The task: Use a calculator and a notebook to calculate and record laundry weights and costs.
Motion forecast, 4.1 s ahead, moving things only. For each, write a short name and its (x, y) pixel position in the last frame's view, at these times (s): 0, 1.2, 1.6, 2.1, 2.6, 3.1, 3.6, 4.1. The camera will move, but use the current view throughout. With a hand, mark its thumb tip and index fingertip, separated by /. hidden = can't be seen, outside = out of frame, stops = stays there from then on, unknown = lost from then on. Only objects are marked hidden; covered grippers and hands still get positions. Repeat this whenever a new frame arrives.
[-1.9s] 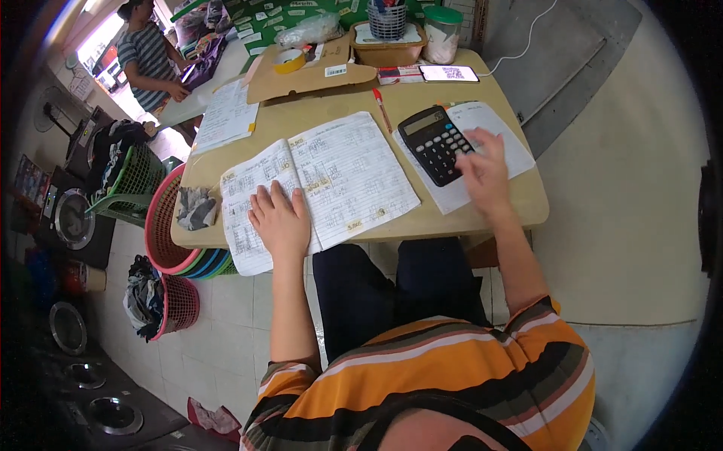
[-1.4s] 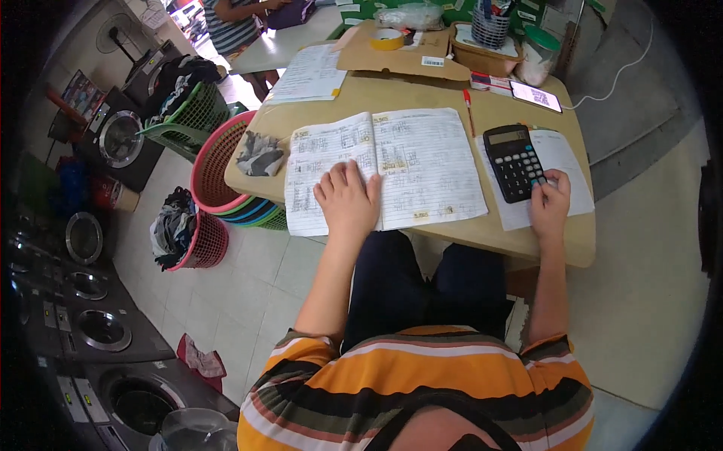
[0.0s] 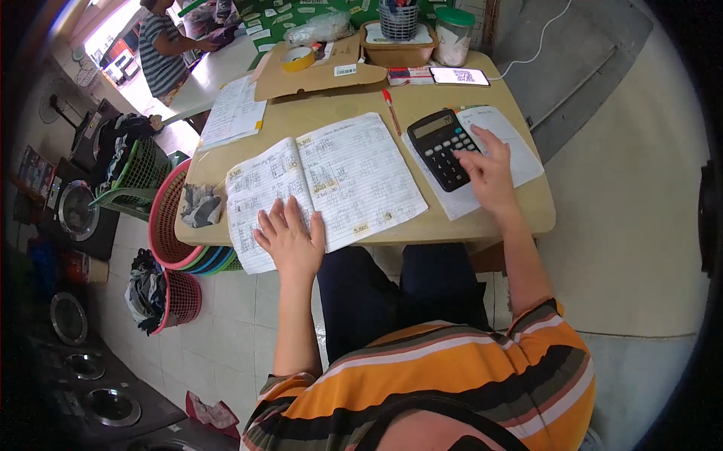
left hand: (316, 216)/(288, 200) (327, 248)/(300, 225) (324, 249)/(299, 225) (324, 248)/(299, 225) (320, 225)/(296, 209) (328, 188)/(303, 176) (330, 191)/(306, 177) (334, 197)/(311, 183)
right hand: (461, 162)/(462, 160) (471, 161)/(467, 157) (457, 167)/(455, 160) (458, 178)/(462, 182) (474, 158)/(476, 162) (464, 162)/(464, 157) (455, 179)/(461, 176) (479, 158)/(483, 166)

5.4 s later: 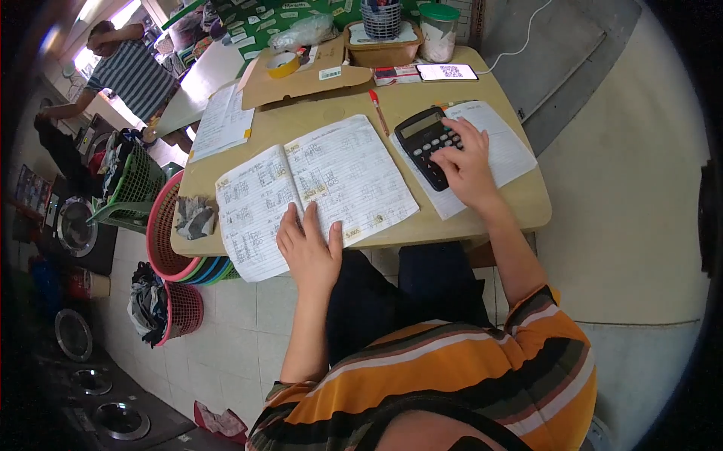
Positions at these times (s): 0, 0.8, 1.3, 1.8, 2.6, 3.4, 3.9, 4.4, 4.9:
left hand: (335, 224)/(310, 205) (347, 242)/(324, 222) (344, 248)/(325, 228) unknown
right hand: (437, 160)/(435, 160) (472, 155)/(474, 160) (463, 158)/(462, 156) (444, 165)/(447, 164) (462, 161)/(463, 158) (439, 165)/(437, 164) (468, 158)/(469, 161) (466, 158)/(466, 158) (452, 156)/(448, 151)

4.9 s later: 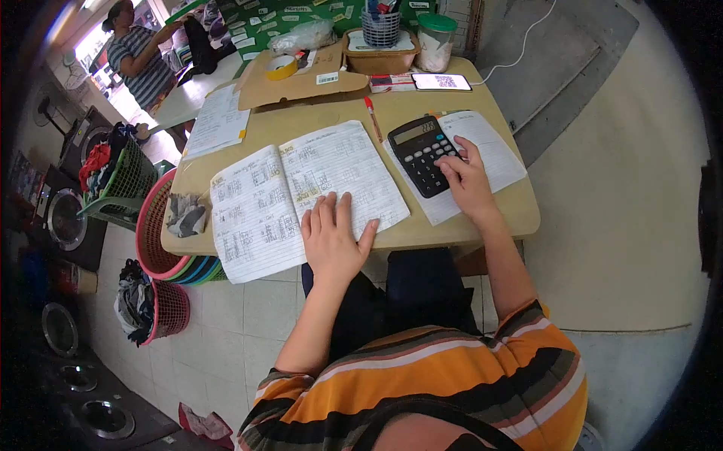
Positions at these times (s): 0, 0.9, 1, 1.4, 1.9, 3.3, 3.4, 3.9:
left hand: (372, 219)/(343, 194) (366, 219)/(343, 195) (366, 218)/(343, 195) (366, 219)/(343, 195) (349, 216)/(340, 195) (251, 255)/(258, 238) (247, 256)/(254, 237) (303, 221)/(280, 197)
right hand: (443, 164)/(439, 159) (464, 161)/(465, 165) (462, 161)/(466, 169) stops

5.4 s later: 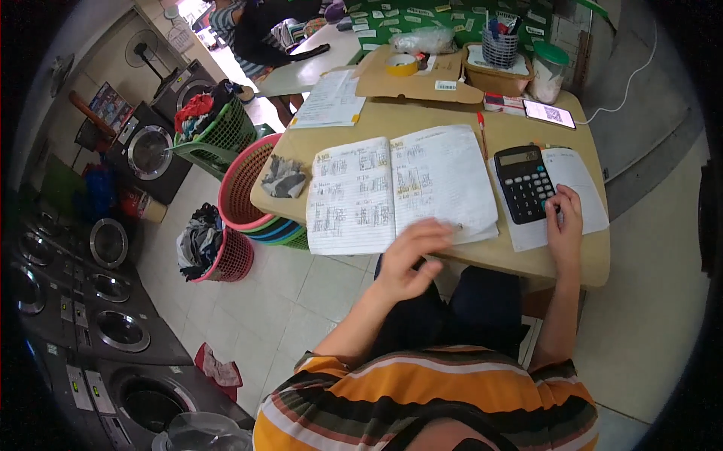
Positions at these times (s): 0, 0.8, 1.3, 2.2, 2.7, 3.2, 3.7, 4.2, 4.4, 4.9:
left hand: (437, 254)/(437, 227) (402, 224)/(386, 188) (365, 220)/(325, 201) (361, 226)/(345, 206) (396, 198)/(379, 175) (393, 197)/(376, 174) (396, 198)/(378, 175) (397, 199)/(379, 176) (399, 197)/(379, 175) (414, 247)/(408, 203)
right hand: (551, 202)/(552, 202) (550, 203)/(551, 203) (550, 204)/(551, 204) (549, 203)/(550, 198) (542, 205)/(545, 189) (539, 188)/(542, 175) (539, 183)/(542, 169) (540, 184)/(543, 169) (539, 181)/(545, 164) (536, 188)/(545, 168)

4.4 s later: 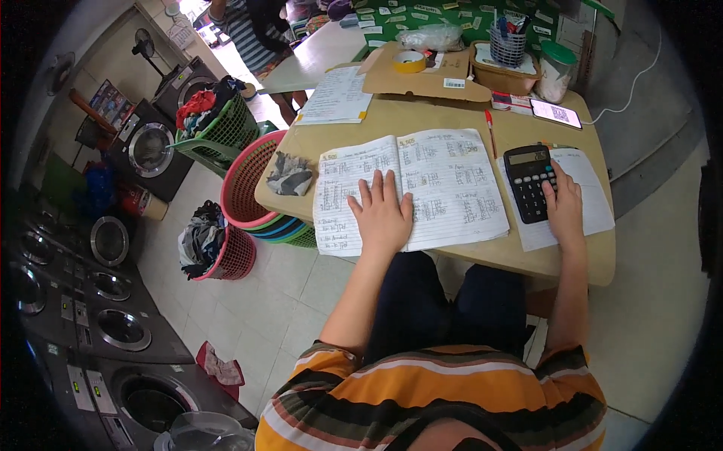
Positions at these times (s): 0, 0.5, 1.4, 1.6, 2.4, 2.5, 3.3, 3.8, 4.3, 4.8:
left hand: (407, 196)/(386, 173) (422, 246)/(416, 201) (405, 201)/(374, 178) (406, 200)/(375, 178) (402, 201)/(373, 179) (402, 200)/(373, 178) (413, 220)/(384, 195) (407, 224)/(383, 199) (406, 223)/(384, 198) unknown
right hand: (547, 181)/(552, 164) (544, 188)/(553, 167) (543, 186)/(551, 167) (549, 186)/(556, 168) (537, 201)/(537, 199) (542, 200)/(542, 198) (563, 198)/(564, 201) (553, 199)/(550, 198) (537, 196)/(536, 192) (541, 210)/(544, 217)

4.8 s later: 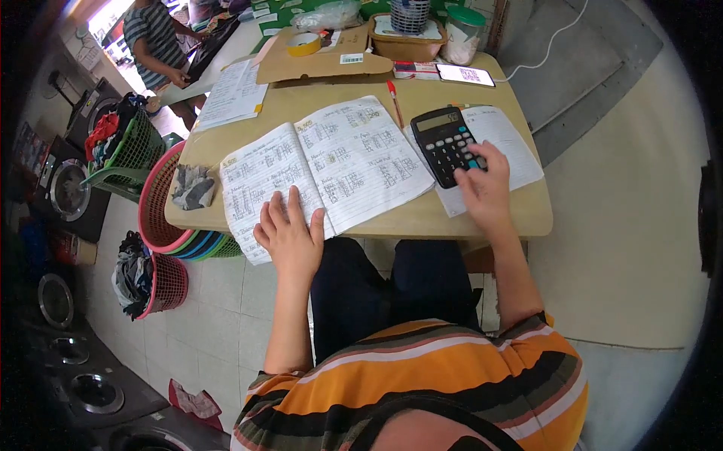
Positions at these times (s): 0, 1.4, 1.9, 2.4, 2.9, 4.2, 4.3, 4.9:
right hand: (459, 171)/(464, 177) (449, 158)/(446, 153) (468, 171)/(470, 176) (480, 157)/(480, 160) (448, 158)/(446, 153) (468, 159)/(467, 156) (464, 162)/(462, 159) (455, 166)/(457, 168)

